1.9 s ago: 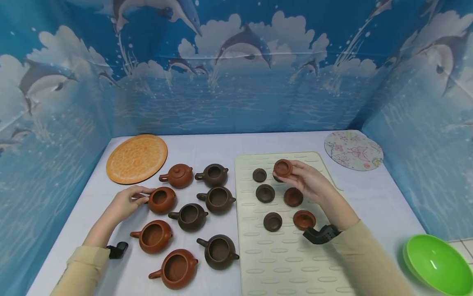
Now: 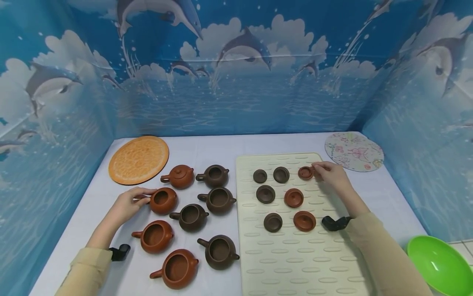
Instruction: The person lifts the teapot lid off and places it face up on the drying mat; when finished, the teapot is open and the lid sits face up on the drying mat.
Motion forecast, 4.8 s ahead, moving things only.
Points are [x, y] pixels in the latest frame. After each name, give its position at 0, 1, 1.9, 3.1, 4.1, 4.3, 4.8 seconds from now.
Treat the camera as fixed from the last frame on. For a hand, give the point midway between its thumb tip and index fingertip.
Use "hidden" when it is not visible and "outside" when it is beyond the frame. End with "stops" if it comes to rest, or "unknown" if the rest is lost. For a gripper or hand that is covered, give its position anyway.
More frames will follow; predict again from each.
red clay teapot lid: [180, 172] [180, 172] [178, 173] [185, 168] [276, 178] [296, 174] [317, 191]
left hand: [159, 195] [178, 173] stops
right hand: [321, 164] [214, 159] [185, 172] [195, 166] [286, 171] [306, 168] [325, 185]

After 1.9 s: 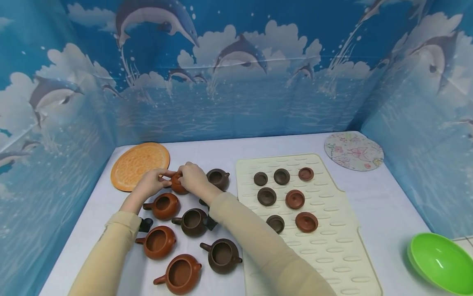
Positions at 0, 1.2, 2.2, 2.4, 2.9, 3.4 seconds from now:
red clay teapot lid: [178, 178] [185, 172] [275, 180] [295, 175] [318, 191] [319, 192]
right hand: [186, 177] [195, 170] [284, 172] [305, 169] [325, 185] [328, 185]

